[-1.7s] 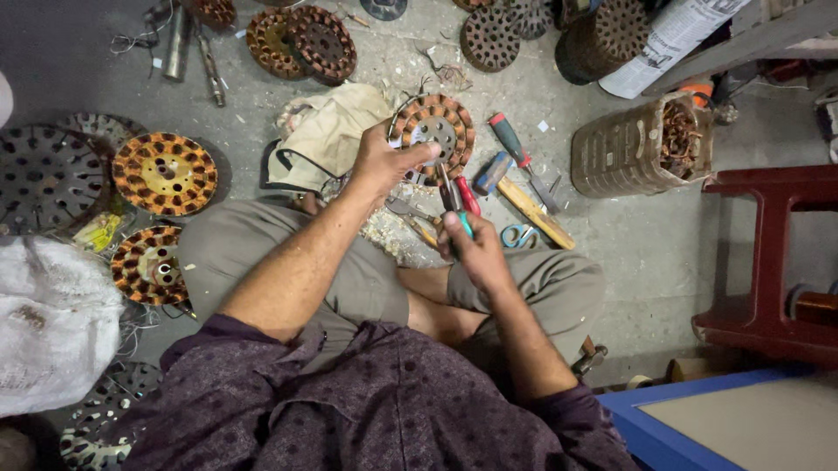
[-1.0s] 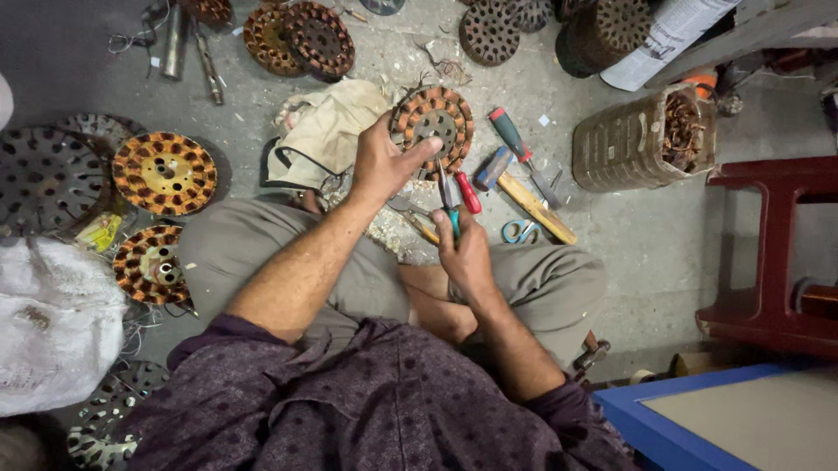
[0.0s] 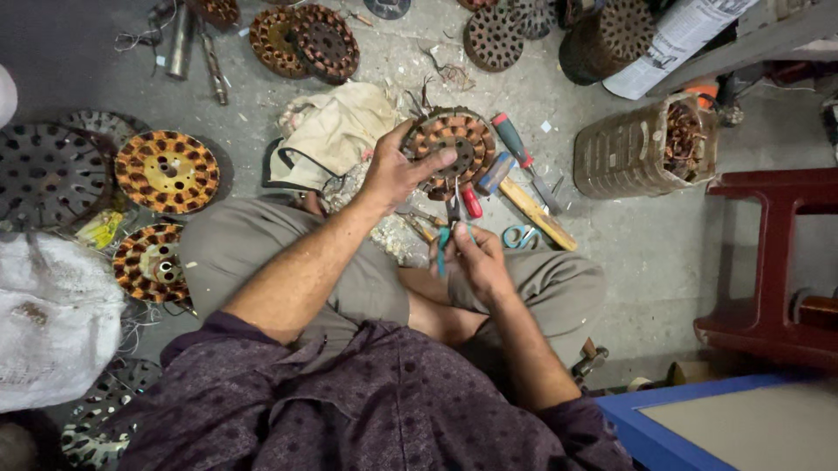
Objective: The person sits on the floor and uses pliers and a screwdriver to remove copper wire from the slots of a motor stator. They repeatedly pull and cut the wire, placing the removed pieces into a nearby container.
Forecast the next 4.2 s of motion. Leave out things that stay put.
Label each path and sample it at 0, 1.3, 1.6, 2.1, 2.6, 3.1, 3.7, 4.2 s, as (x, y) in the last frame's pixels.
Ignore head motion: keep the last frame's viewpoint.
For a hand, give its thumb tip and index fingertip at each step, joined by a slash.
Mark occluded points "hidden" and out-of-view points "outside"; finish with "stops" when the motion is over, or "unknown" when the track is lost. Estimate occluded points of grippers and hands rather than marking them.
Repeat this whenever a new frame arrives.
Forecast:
round motor stator with copper windings: (452, 150) (412, 118) (414, 122) (410, 122) (422, 126) (428, 133) (435, 144) (422, 136)
teal-handled needle-nose pliers: (452, 222) (683, 186) (644, 207) (455, 210) (444, 211) (447, 207) (449, 212) (551, 213)
left hand: (449, 155)/(444, 127) (410, 116)/(413, 106) (416, 122)/(415, 120) (418, 128)/(408, 115) (427, 132)/(419, 117) (434, 137)/(424, 115) (444, 146)/(425, 124) (432, 138)/(416, 117)
right hand: (461, 225)/(448, 250) (670, 197)/(691, 204) (626, 209)/(630, 212) (449, 222)/(454, 229) (458, 210)/(446, 235) (443, 213)/(436, 233) (445, 224)/(448, 238) (537, 220)/(549, 224)

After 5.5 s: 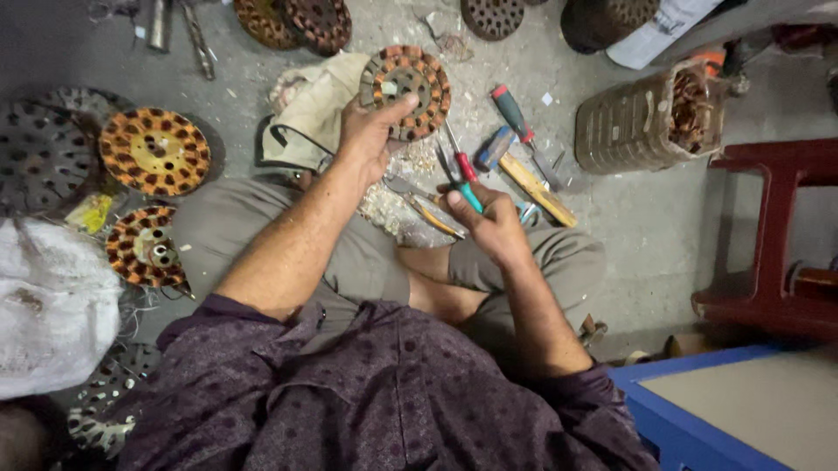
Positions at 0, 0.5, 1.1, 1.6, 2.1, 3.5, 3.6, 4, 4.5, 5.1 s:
round motor stator with copper windings: (406, 93) (413, 94) (433, 108) (428, 116) (432, 110) (407, 92) (408, 91) (421, 96) (428, 106) (429, 110)
teal-handled needle-nose pliers: (460, 184) (449, 179) (443, 191) (439, 195) (457, 202) (466, 184) (461, 181) (447, 188) stops
left hand: (413, 102)/(404, 84) (421, 104)/(413, 83) (433, 114)/(418, 94) (434, 124)/(420, 106) (431, 125)/(413, 102) (415, 101)/(399, 83) (416, 99)/(400, 81) (425, 106)/(413, 80) (431, 110)/(419, 86) (434, 112)/(417, 93)
right hand: (450, 197)/(443, 192) (443, 183)/(437, 204) (465, 191)/(451, 222) (428, 199)/(435, 214) (449, 211)/(466, 219) (458, 197)/(452, 198) (454, 194)/(449, 196) (461, 188)/(455, 213) (459, 197)/(449, 223) (446, 203)/(444, 221)

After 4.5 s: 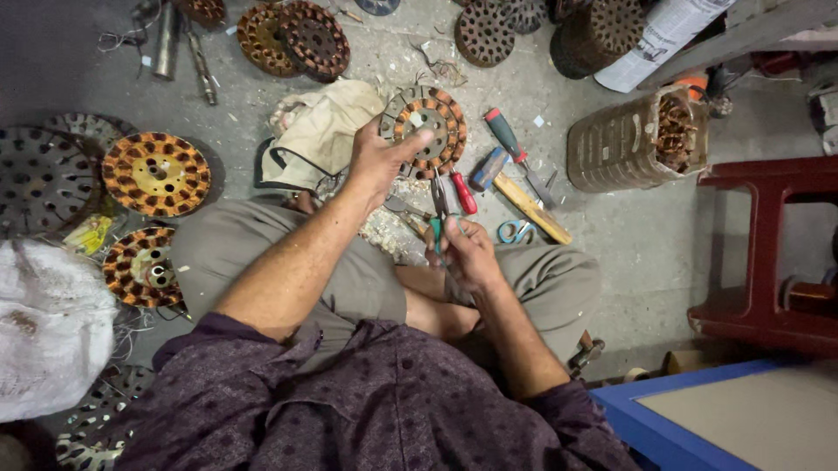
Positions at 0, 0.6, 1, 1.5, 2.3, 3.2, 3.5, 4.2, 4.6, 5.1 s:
round motor stator with copper windings: (424, 131) (426, 134) (417, 125) (419, 127) (423, 141) (402, 120) (405, 118) (424, 125) (432, 140) (433, 140)
teal-handled needle-nose pliers: (440, 213) (445, 211) (443, 206) (441, 202) (463, 225) (547, 202) (468, 199) (455, 209) (447, 208) (437, 217)
left hand: (427, 135)/(415, 112) (430, 136)/(413, 118) (420, 125)/(400, 109) (423, 128)/(405, 110) (427, 148)/(398, 115) (412, 127)/(385, 106) (415, 122)/(389, 98) (430, 133)/(414, 107) (439, 145)/(415, 116) (432, 152)/(415, 126)
right hand: (456, 218)/(446, 244) (443, 224)/(441, 242) (433, 216)/(450, 227) (432, 207)/(431, 224) (452, 231)/(464, 229) (537, 202)/(535, 205) (458, 207)/(455, 213) (458, 209)/(448, 233) (466, 213)/(451, 234) (434, 221)/(433, 238)

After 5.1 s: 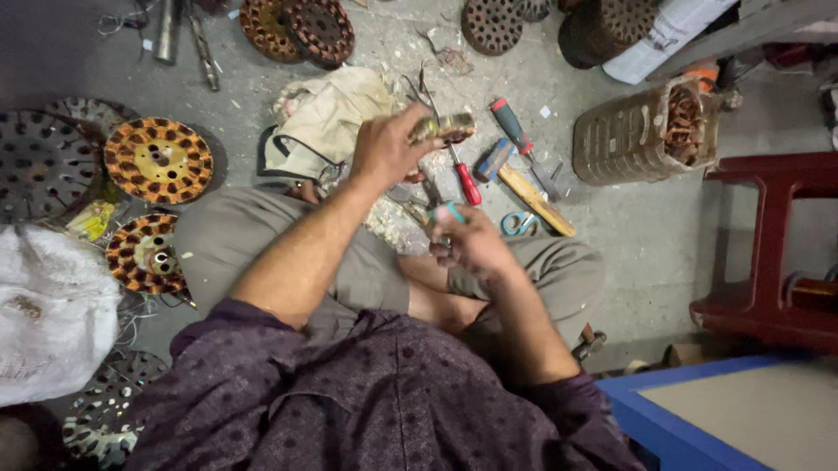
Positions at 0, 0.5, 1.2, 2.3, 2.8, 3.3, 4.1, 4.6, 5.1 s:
round motor stator with copper windings: (439, 130) (414, 109) (416, 109) (433, 125) (415, 116) (412, 112) (425, 117) (435, 124) (433, 138)
teal-handled needle-nose pliers: (441, 208) (748, 167) (517, 198) (453, 196) (522, 206) (703, 177) (464, 196) (455, 202) (441, 206)
left hand: (437, 141)/(420, 115) (413, 108)/(407, 100) (424, 116)/(408, 96) (439, 129)/(426, 108) (425, 117)/(405, 95) (424, 119)/(407, 96) (434, 121)/(424, 99) (444, 135)/(432, 109) (436, 152)/(420, 129)
right hand: (438, 212)/(437, 229) (711, 188)/(726, 182) (509, 208)/(505, 215) (448, 211)/(446, 226) (513, 218)/(529, 211) (690, 195)/(702, 185) (459, 207)/(451, 221) (473, 209)/(454, 227) (438, 222)/(453, 219)

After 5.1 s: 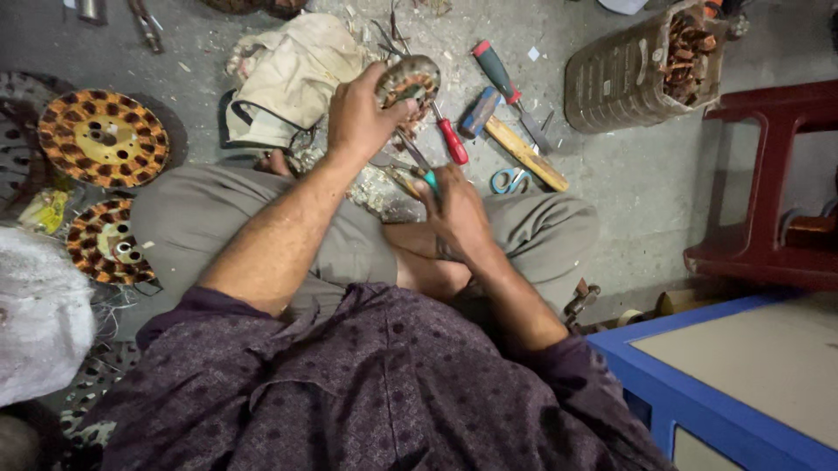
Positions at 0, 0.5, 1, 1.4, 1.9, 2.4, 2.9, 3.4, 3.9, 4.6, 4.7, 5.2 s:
round motor stator with copper windings: (407, 89) (389, 67) (392, 70) (391, 68) (410, 78) (412, 83) (407, 80) (390, 64) (385, 62) (394, 63) (397, 66) (407, 80)
teal-handled needle-nose pliers: (422, 165) (730, 90) (491, 163) (455, 160) (444, 173) (431, 155) (472, 164) (713, 100) (576, 143) (433, 157) (434, 163) (418, 156)
left hand: (412, 105)/(391, 81) (388, 67)/(376, 59) (404, 78)/(390, 56) (405, 74)/(388, 52) (412, 80)/(401, 56) (419, 90)/(392, 57) (415, 73)/(394, 51) (384, 61)/(387, 60) (397, 70)/(390, 61) (396, 61)/(397, 55) (400, 64)/(399, 57) (416, 88)/(394, 80)
right hand: (419, 183)/(435, 178) (719, 105)/(732, 103) (483, 180)/(481, 185) (447, 176)/(449, 184) (459, 179)/(449, 203) (425, 172)/(439, 171) (480, 177)/(470, 192) (719, 108)/(727, 107) (556, 147)/(553, 153) (441, 166)/(430, 188) (447, 171)/(431, 192) (409, 173)/(425, 174)

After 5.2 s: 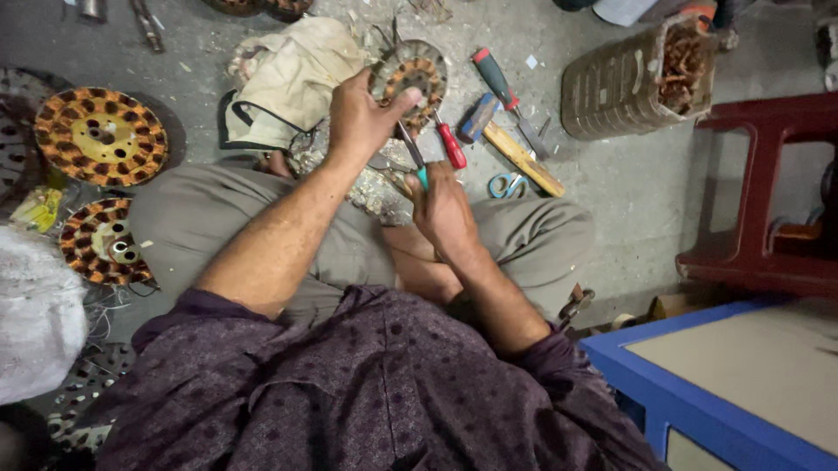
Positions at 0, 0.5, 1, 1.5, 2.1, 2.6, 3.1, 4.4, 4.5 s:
round motor stator with copper windings: (409, 85) (388, 89) (373, 87) (388, 89) (395, 124) (397, 111) (395, 90) (398, 97) (398, 97)
teal-handled needle-nose pliers: (418, 161) (674, 107) (677, 154) (592, 195) stops
yellow-handled cutting pliers: (398, 181) (398, 181) (398, 181) (398, 181) (398, 181) (406, 176) (419, 157) (424, 146) (424, 148)
left hand: (417, 94)/(395, 85) (401, 90)/(381, 76) (385, 102)/(366, 79) (406, 92)/(395, 61) (413, 100)/(410, 83) (392, 111)/(384, 75) (385, 103)/(389, 66) (392, 109)/(400, 90) (388, 111)/(398, 90)
right hand: (409, 178)/(424, 179) (640, 120)/(660, 106) (654, 156)/(653, 168) (669, 125)/(695, 108) (616, 77)/(661, 54) (424, 198)/(427, 182) (415, 171)/(402, 171) (405, 171)/(417, 172) (400, 171)/(417, 163)

